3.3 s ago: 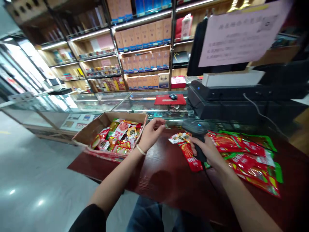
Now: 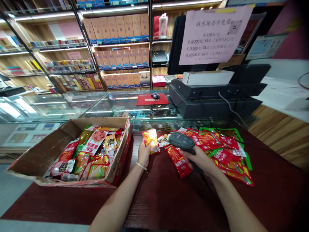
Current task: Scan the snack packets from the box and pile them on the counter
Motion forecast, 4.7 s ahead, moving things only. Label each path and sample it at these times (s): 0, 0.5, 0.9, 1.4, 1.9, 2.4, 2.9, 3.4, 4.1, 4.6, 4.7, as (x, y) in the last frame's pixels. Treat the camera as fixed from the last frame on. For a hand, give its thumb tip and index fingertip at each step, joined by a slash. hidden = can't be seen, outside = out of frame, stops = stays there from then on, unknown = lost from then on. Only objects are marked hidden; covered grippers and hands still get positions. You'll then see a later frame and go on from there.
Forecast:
black handheld barcode scanner: (185, 145) (218, 137) (251, 138) (234, 135) (169, 132) (124, 136) (134, 132) (171, 131) (190, 139) (187, 140) (187, 140)
red-edged orange snack packet: (151, 140) (157, 140) (199, 150) (189, 158) stops
white snack packet with red meat picture: (95, 142) (95, 142) (95, 142) (95, 142) (95, 142) (95, 142) (96, 139) (113, 121) (153, 144) (155, 146) (157, 145)
left hand: (155, 142)/(152, 139) (159, 143)/(158, 138) (198, 155)/(197, 146) (184, 148)/(188, 143) (118, 134)/(122, 129) (86, 139)/(85, 136) (90, 140)/(88, 142) (107, 124)/(107, 124) (152, 140)/(149, 139) (151, 144)/(157, 143) (154, 145)/(156, 143)
right hand: (179, 151)/(182, 153) (212, 139)/(214, 141) (243, 137)/(243, 139) (225, 137)/(225, 137) (160, 138)/(162, 138) (115, 143)/(123, 142) (125, 139)/(132, 138) (163, 135)/(165, 134) (185, 140)/(185, 141) (182, 142)/(185, 145) (182, 142)/(185, 144)

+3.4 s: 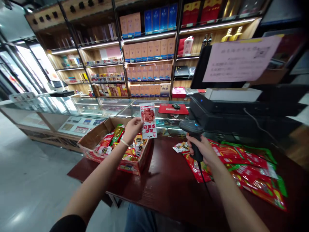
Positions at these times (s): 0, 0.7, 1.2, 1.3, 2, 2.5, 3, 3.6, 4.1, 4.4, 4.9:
black handheld barcode scanner: (194, 134) (211, 146) (208, 146) (208, 147) (205, 148) (259, 148) (286, 153) (230, 142) (170, 135) (149, 136) (156, 137)
white snack packet with red meat picture: (148, 121) (174, 147) (176, 148) (178, 148) (176, 150) (197, 143) (217, 144) (210, 145) stops
small pink and white snack packet: (105, 151) (105, 151) (105, 151) (105, 151) (105, 151) (105, 151) (105, 151) (105, 151) (105, 151) (105, 151) (108, 141)
left hand: (145, 122)/(143, 122) (174, 143)/(170, 142) (173, 145)/(178, 146) (175, 147)/(177, 147) (173, 148)/(174, 146) (192, 146)/(193, 143) (216, 151)/(218, 149) (191, 140)/(193, 139) (127, 135)/(128, 134) (109, 143)/(110, 141) (112, 143)/(110, 142)
right hand: (187, 136)/(188, 137) (206, 145)/(206, 147) (202, 147)/(205, 151) (202, 147)/(205, 150) (199, 152)/(203, 153) (249, 147)/(252, 149) (275, 150)/(277, 154) (221, 144)/(222, 146) (164, 139)/(167, 140) (143, 139)/(149, 140) (150, 141)/(155, 141)

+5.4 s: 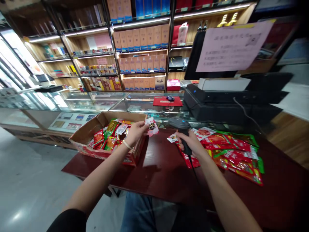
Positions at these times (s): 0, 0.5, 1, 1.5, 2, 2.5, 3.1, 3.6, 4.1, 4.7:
black handheld barcode scanner: (182, 130) (196, 136) (190, 137) (193, 135) (186, 140) (210, 132) (211, 133) (166, 125) (156, 121) (169, 118)
small pink and white snack packet: (151, 126) (169, 134) (168, 154) (168, 146) (166, 136) (180, 140) (187, 136) stops
red, orange and green snack packet: hidden hidden hidden hidden hidden hidden hidden (131, 123) (134, 124) (138, 117)
left hand: (152, 125)/(152, 127) (166, 133)/(165, 133) (165, 136)/(164, 136) (168, 146)/(165, 142) (165, 137)/(163, 135) (178, 138)/(175, 134) (180, 134)/(181, 129) (126, 123)/(126, 119) (130, 125)/(132, 122) (136, 119)/(135, 120)
right hand: (176, 133)/(178, 134) (191, 136)/(193, 137) (185, 139)/(188, 143) (188, 138)/(192, 140) (184, 147)/(185, 143) (205, 135)/(209, 137) (203, 135)/(206, 139) (161, 130)/(164, 131) (151, 124)/(155, 126) (162, 121)/(165, 123)

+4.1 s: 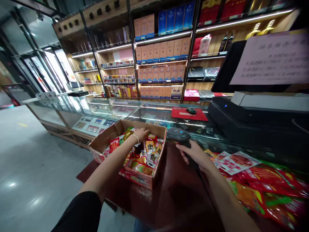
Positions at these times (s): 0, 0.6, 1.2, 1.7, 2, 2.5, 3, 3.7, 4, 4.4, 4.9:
black handheld barcode scanner: (182, 140) (202, 140) (279, 174) (289, 201) (299, 204) outside outside (204, 147) (179, 140) (179, 140) (193, 141)
red, orange and green snack packet: (151, 137) (158, 131) (197, 135) (201, 142) (207, 146) (292, 212) outside stops
white snack packet with dark window: hidden hidden (148, 136) (148, 136) (148, 136) (148, 136) (148, 136) (148, 136) (148, 136) (146, 135) (147, 116)
left hand: (147, 138)/(150, 134) (156, 133)/(155, 133) (199, 139)/(198, 135) (205, 145)/(204, 141) (213, 151)/(208, 147) (291, 206)/(283, 198) (272, 184)/(276, 180) (153, 125)/(153, 121) (134, 125)/(138, 122) (138, 135)/(140, 135) (148, 120)/(147, 118)
right hand: (177, 144)/(180, 145) (194, 144)/(194, 145) (266, 180)/(271, 181) (275, 210)/(275, 206) (287, 213)/(289, 209) outside outside (196, 152)/(198, 153) (172, 144)/(176, 145) (173, 143)/(176, 145) (187, 144)/(186, 143)

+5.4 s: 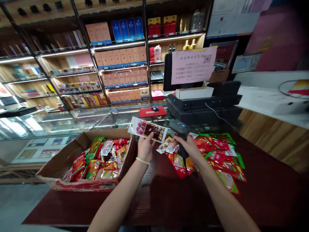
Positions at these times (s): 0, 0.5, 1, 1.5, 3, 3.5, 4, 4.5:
black handheld barcode scanner: (180, 132) (179, 142) (192, 138) (240, 139) (154, 147) (158, 148) (172, 143) (180, 145)
white snack packet with dark window: (148, 130) (151, 140) (154, 139) (192, 136) (184, 140) stops
small yellow and white snack packet: (122, 153) (122, 153) (122, 153) (122, 153) (122, 153) (119, 147) (136, 128) (154, 142)
left hand: (154, 133)/(150, 131) (156, 143)/(153, 146) (158, 143)/(156, 144) (192, 140)/(193, 138) (121, 150)/(120, 147) (120, 146)/(117, 147) (137, 135)/(134, 136) (155, 146)/(154, 146)
right hand: (174, 137)/(175, 136) (177, 146)/(179, 144) (189, 141)/(193, 141) (231, 137)/(237, 141) (149, 152)/(153, 152) (153, 154)/(156, 153) (167, 146)/(169, 147) (176, 147)/(178, 148)

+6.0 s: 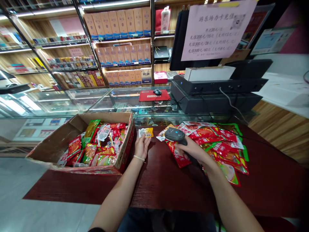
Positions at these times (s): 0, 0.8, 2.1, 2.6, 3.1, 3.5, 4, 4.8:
black handheld barcode scanner: (178, 138) (205, 130) (153, 135) (149, 137) (169, 139) (196, 153) (211, 160) (288, 180)
small yellow and white snack packet: (146, 133) (153, 133) hidden (171, 130) stops
small orange-pink and white snack packet: (104, 132) (104, 132) (104, 132) (104, 133) (126, 120) (155, 134) (169, 137) (223, 156)
left hand: (145, 135)/(145, 134) (153, 134)/(153, 132) (103, 126)/(103, 122) (105, 133)/(103, 131) (124, 124)/(126, 118) (155, 136)/(154, 132) (169, 140)/(167, 135) (210, 163)/(222, 159)
right hand: (174, 145)/(174, 138) (199, 132)/(202, 135) (146, 141)/(152, 140) (142, 144)/(149, 144) (161, 146)/(169, 144) (187, 162)/(191, 152) (202, 168)/(207, 162) (271, 180)/(279, 185)

